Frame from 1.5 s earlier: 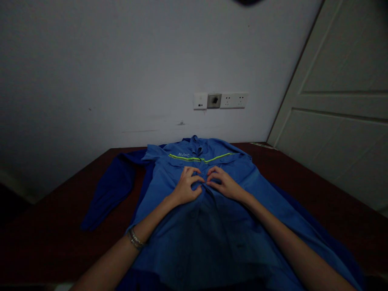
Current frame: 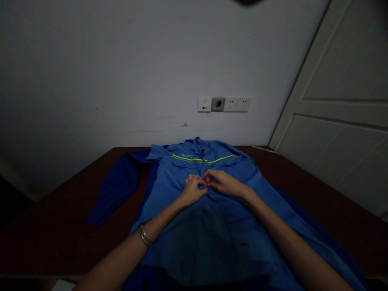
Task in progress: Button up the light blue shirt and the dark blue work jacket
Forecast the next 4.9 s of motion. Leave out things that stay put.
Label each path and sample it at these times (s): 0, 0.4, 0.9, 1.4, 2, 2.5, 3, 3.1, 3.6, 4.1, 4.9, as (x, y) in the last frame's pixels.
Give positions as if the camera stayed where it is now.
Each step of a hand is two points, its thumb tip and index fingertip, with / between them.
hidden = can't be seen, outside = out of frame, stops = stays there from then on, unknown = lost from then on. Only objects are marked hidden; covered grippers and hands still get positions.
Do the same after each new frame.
light blue shirt with yellow stripe: (207, 196) (208, 196) (207, 195) (207, 195) (207, 196) (207, 196) (207, 199) (207, 201) (208, 200) (207, 202) (209, 209)
left hand: (207, 189)/(209, 187) (208, 188)/(208, 186) (208, 187)/(209, 186) (208, 187)/(209, 186) (210, 187)/(207, 186) (209, 188)/(207, 186) (200, 180)/(199, 185) (200, 188)/(199, 193) (194, 220)/(195, 215) (195, 220)/(196, 219) (211, 210)/(212, 208)
right hand: (210, 185)/(204, 181) (210, 183)/(204, 179) (211, 183)/(207, 175) (210, 182)/(208, 174) (210, 182)/(207, 174) (209, 182)/(207, 177) (223, 202)/(222, 201) (223, 211)/(224, 209) (224, 222)/(222, 216) (228, 211)/(221, 211) (229, 206)/(218, 199)

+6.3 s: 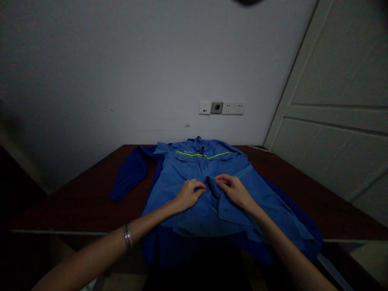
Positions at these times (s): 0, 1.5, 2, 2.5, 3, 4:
left hand: (205, 190)/(209, 191) (204, 189)/(203, 186) (204, 189)/(202, 186) (204, 185)/(198, 183) (203, 189)/(198, 183) (203, 188)/(202, 185)
right hand: (216, 182)/(212, 182) (215, 183)/(208, 189) (210, 189)/(207, 190) (208, 188)/(205, 189) (208, 190)/(204, 189) (209, 188)/(207, 188)

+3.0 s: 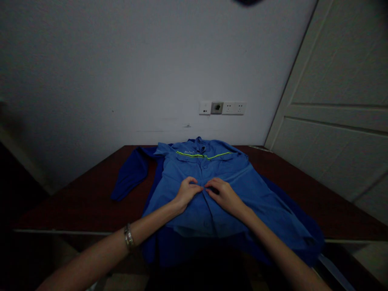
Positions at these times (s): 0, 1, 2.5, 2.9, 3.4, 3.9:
right hand: (208, 190)/(204, 189) (209, 188)/(207, 188) (209, 184)/(204, 183) (208, 179)/(208, 174) stops

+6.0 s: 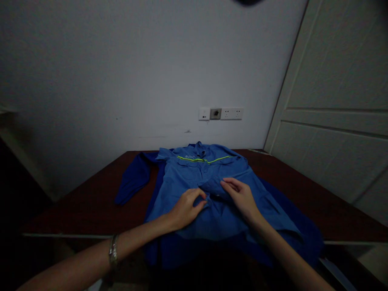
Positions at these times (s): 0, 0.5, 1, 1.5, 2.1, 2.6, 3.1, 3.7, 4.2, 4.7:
left hand: (206, 203)/(207, 201) (208, 195)/(202, 190) (208, 198)/(202, 193) (206, 195)/(202, 190) (205, 197)/(205, 183) (203, 197)/(204, 195) (201, 200)/(199, 200) (204, 201)/(204, 199) (204, 196)/(208, 197) (203, 195)/(205, 194)
right hand: (221, 183)/(220, 182) (213, 184)/(212, 183) (211, 188)/(208, 187) (211, 190)/(207, 187) (210, 191)/(204, 191) (210, 187)/(206, 193) (206, 199)/(205, 199) (209, 197)/(206, 198) (209, 195)/(206, 195) (210, 192)/(206, 193)

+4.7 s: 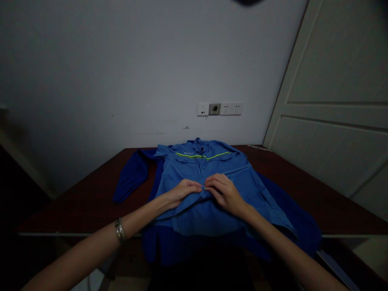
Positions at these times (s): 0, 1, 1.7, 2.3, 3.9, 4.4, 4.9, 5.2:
left hand: (202, 191)/(204, 191) (205, 195)/(205, 196) (204, 194)/(205, 195) (200, 202)/(201, 197) (160, 203)/(153, 205) (166, 176)/(160, 182) (165, 171)/(159, 179) (167, 165)/(163, 172)
right hand: (208, 188)/(205, 190) (207, 190)/(202, 181) (207, 189)/(214, 181) (222, 216)/(214, 197) (278, 217)/(270, 203) (252, 175)/(259, 178) (248, 168)/(255, 171) (244, 162)/(246, 164)

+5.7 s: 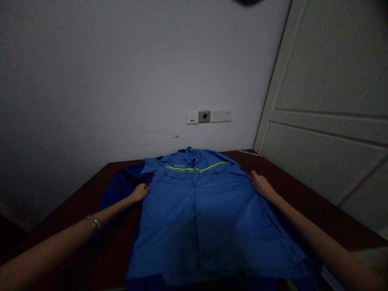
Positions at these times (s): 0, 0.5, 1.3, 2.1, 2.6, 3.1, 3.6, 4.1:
left hand: (149, 188)/(147, 192) (149, 221)/(140, 235) (143, 245)/(132, 260) (142, 257)/(116, 280) (143, 177)/(141, 184) (161, 160)/(162, 156) (176, 159)/(173, 159) (174, 155)/(174, 157)
right hand: (249, 177)/(250, 177) (264, 205)/(265, 202) (278, 224)/(274, 215) (283, 231)/(275, 213) (237, 171)/(234, 162) (209, 149)/(208, 149) (203, 152)/(204, 153) (209, 143)/(210, 143)

